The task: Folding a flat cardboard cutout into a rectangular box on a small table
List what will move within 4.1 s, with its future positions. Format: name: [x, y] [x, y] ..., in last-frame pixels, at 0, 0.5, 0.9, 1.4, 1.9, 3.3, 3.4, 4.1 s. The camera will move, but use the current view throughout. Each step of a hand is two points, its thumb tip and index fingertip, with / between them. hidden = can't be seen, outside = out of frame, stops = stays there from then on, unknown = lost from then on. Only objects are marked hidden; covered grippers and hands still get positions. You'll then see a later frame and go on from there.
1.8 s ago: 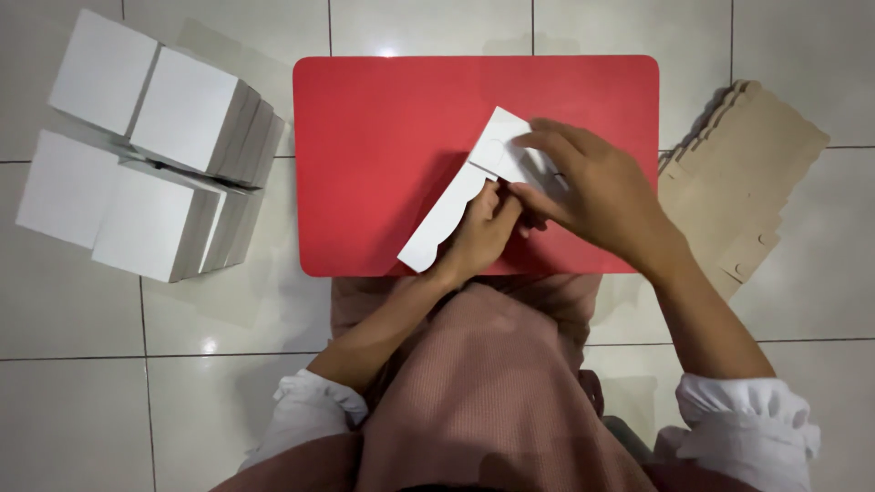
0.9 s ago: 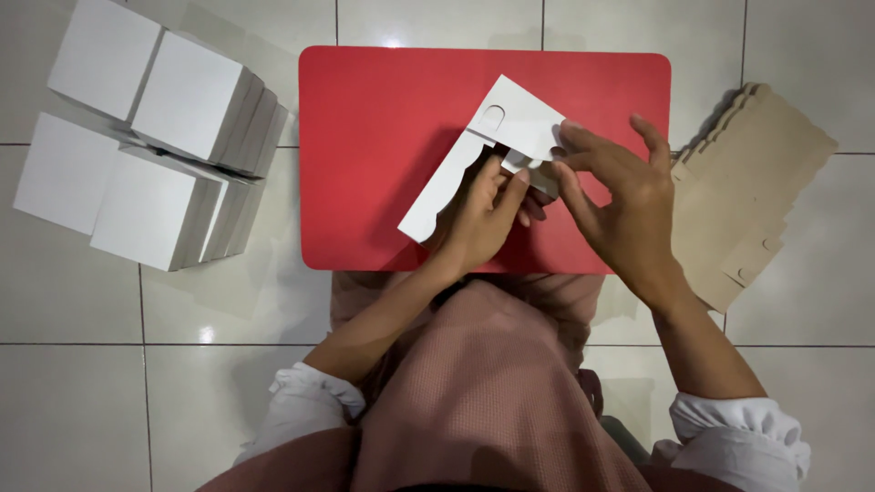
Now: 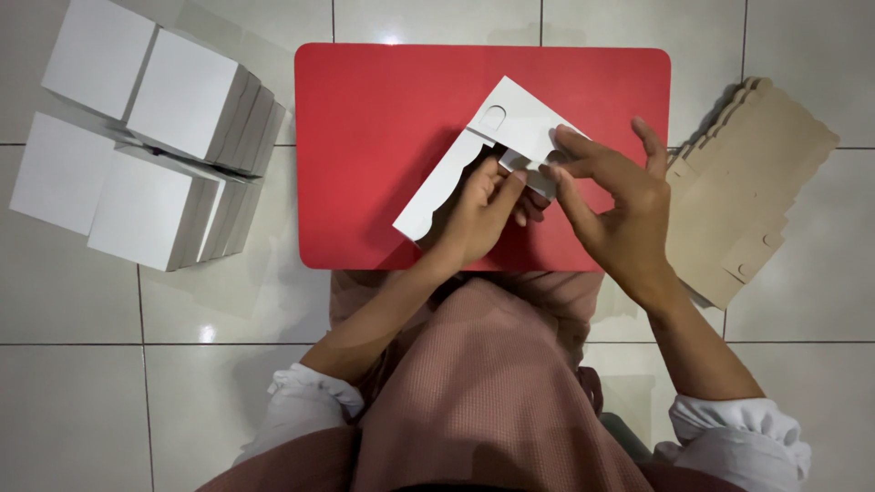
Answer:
white cardboard box: [492, 153] [492, 148] [491, 150] [499, 140] [496, 196] [490, 164] [487, 164] [195, 193]
left hand: [522, 177]/[532, 174] [526, 174]/[530, 183] [523, 173]/[529, 178] [515, 234]/[523, 197] [392, 166]/[415, 155] [502, 222]/[525, 154] [503, 217]/[507, 156] [199, 263]/[136, 238]
right hand: [552, 176]/[556, 173] [548, 169]/[553, 181] [540, 180]/[546, 182] [545, 183]/[561, 156] [587, 144]/[586, 148] [553, 179]/[580, 143] [544, 178]/[550, 147] [270, 181]/[267, 147]

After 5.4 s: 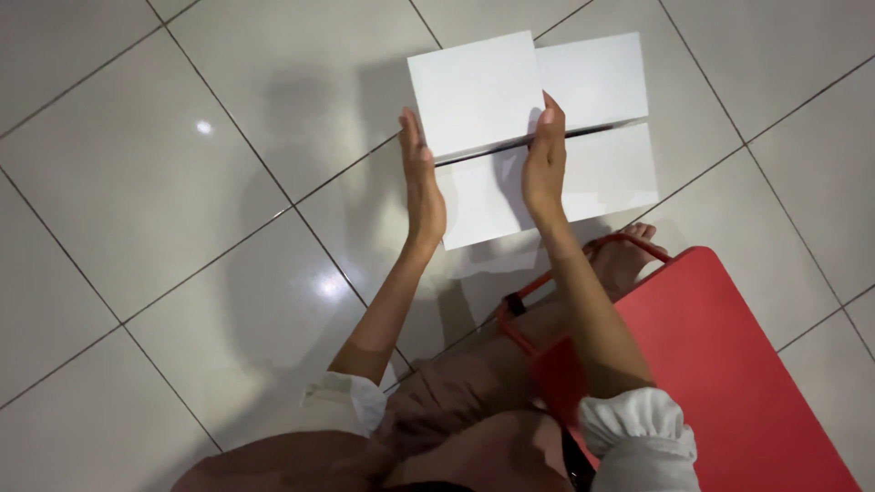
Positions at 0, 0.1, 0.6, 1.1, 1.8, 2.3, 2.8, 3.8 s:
white cardboard box: [476, 96] [497, 87] stops
left hand: [427, 146]/[407, 111] [425, 154]/[402, 118] [604, 344]/[637, 320] outside [653, 489]/[655, 481] [647, 488]/[641, 478] [667, 489]/[661, 488] unknown
right hand: [553, 115]/[544, 94] [573, 117]/[564, 91] [651, 350]/[683, 321] outside outside outside outside outside

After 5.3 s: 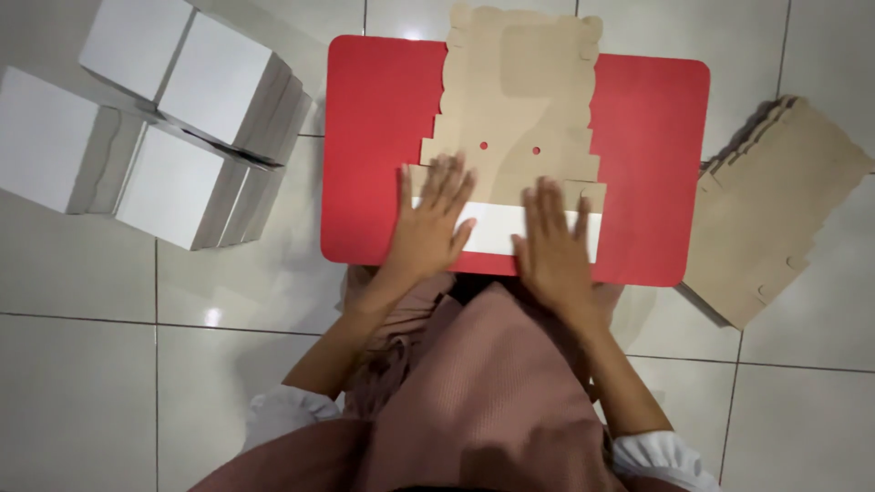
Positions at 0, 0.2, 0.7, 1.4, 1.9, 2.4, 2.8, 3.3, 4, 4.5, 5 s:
brown and white scalloped cardboard cutout: [514, 144] [509, 138] [509, 133] [502, 117] [504, 119] [498, 129] [500, 134] [507, 152] [506, 116] [501, 123] [499, 120]
left hand: [468, 215]/[471, 170] [461, 223]/[450, 168] [397, 232]/[420, 233] [509, 296]/[498, 196] [497, 293]/[497, 197] [427, 270]/[435, 212] [407, 218]/[429, 215] [418, 156]/[416, 160] [431, 76]/[395, 47] [446, 135]/[420, 92] [443, 147]/[398, 106]
right hand: [516, 233]/[531, 188] [524, 234]/[540, 187] [593, 235]/[593, 236] [478, 265]/[508, 199] [486, 277]/[519, 197] [560, 262]/[566, 212] [566, 272]/[580, 222] [626, 159]/[637, 147] [543, 147]/[571, 99] [563, 156]/[597, 120] [561, 144]/[606, 114]

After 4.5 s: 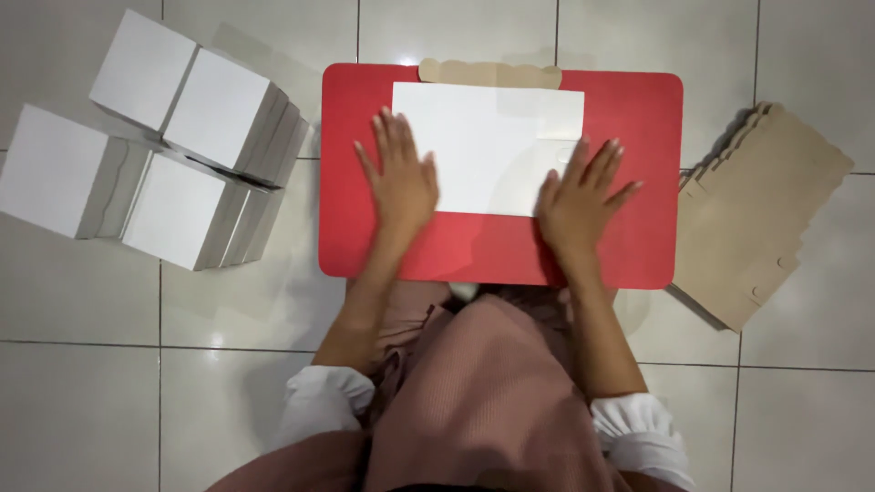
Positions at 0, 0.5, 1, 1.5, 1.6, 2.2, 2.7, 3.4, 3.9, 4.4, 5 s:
brown and white scalloped cardboard cutout: [487, 145] [485, 142] [488, 141] [504, 145] [503, 162] [502, 155] [502, 152] [500, 155] [500, 176] [498, 173] [493, 182]
left hand: [435, 157]/[409, 118] [433, 169]/[388, 132] [406, 152]/[370, 119] [413, 189]/[407, 153] [418, 209]/[436, 189] [465, 246]/[444, 180] [529, 311]/[520, 203] [425, 202]/[460, 195] [416, 210]/[428, 205] [426, 206]/[414, 212] [404, 172]/[394, 161]
right hand: [547, 174]/[578, 140] [545, 163]/[585, 134] [573, 132]/[608, 108] [686, 155]/[654, 121] [681, 194]/[650, 147] [589, 231]/[557, 163] [470, 244]/[505, 179] [575, 197]/[562, 175] [585, 219]/[592, 213] [584, 214]/[596, 213] [603, 170]/[575, 174]

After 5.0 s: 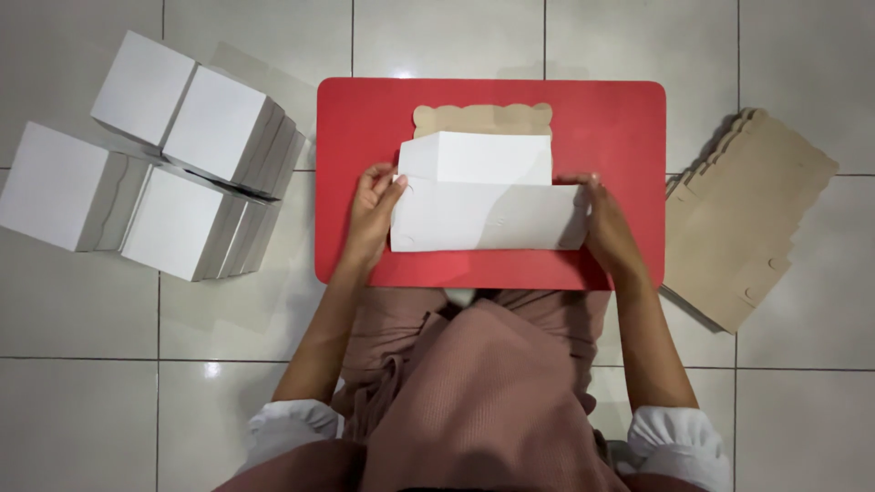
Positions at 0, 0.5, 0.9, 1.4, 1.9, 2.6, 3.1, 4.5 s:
brown and white scalloped cardboard cutout: [487, 189] [482, 182] [480, 188] [480, 185] [483, 184] [483, 171] [482, 180] [479, 181]
left hand: [400, 180]/[389, 169] [396, 182]/[364, 154] [430, 195]/[423, 152] [441, 189]/[425, 149] [448, 175]/[442, 134] [474, 144]/[460, 94] [475, 155]/[478, 112] [445, 116]/[438, 111]
right hand: [594, 175]/[568, 179] [560, 189]/[586, 152] [545, 186]/[573, 153] [533, 193]/[554, 157] [528, 179]/[544, 139] [493, 140]/[498, 97] [488, 153]/[500, 105] [538, 148]/[532, 116]

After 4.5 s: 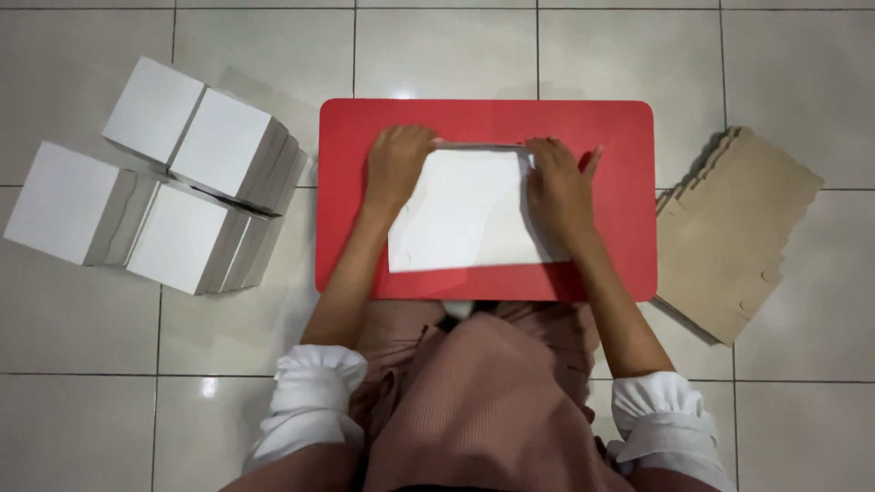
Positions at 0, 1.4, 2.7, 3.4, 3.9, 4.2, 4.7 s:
brown and white scalloped cardboard cutout: [476, 205] [487, 222] [486, 217] [483, 211] [480, 211] [484, 209] [476, 215]
left hand: [443, 144]/[436, 140] [560, 254]/[542, 222] [533, 226]/[532, 222] [531, 230]/[529, 221] [515, 231]/[520, 225] [512, 230]/[516, 219] [537, 246]/[533, 226]
right hand: [531, 174]/[525, 144] [566, 220]/[572, 224] [540, 220]/[551, 229] [538, 218]/[547, 228] [534, 222]/[541, 230] [531, 238]/[531, 227] [528, 233]/[537, 232]

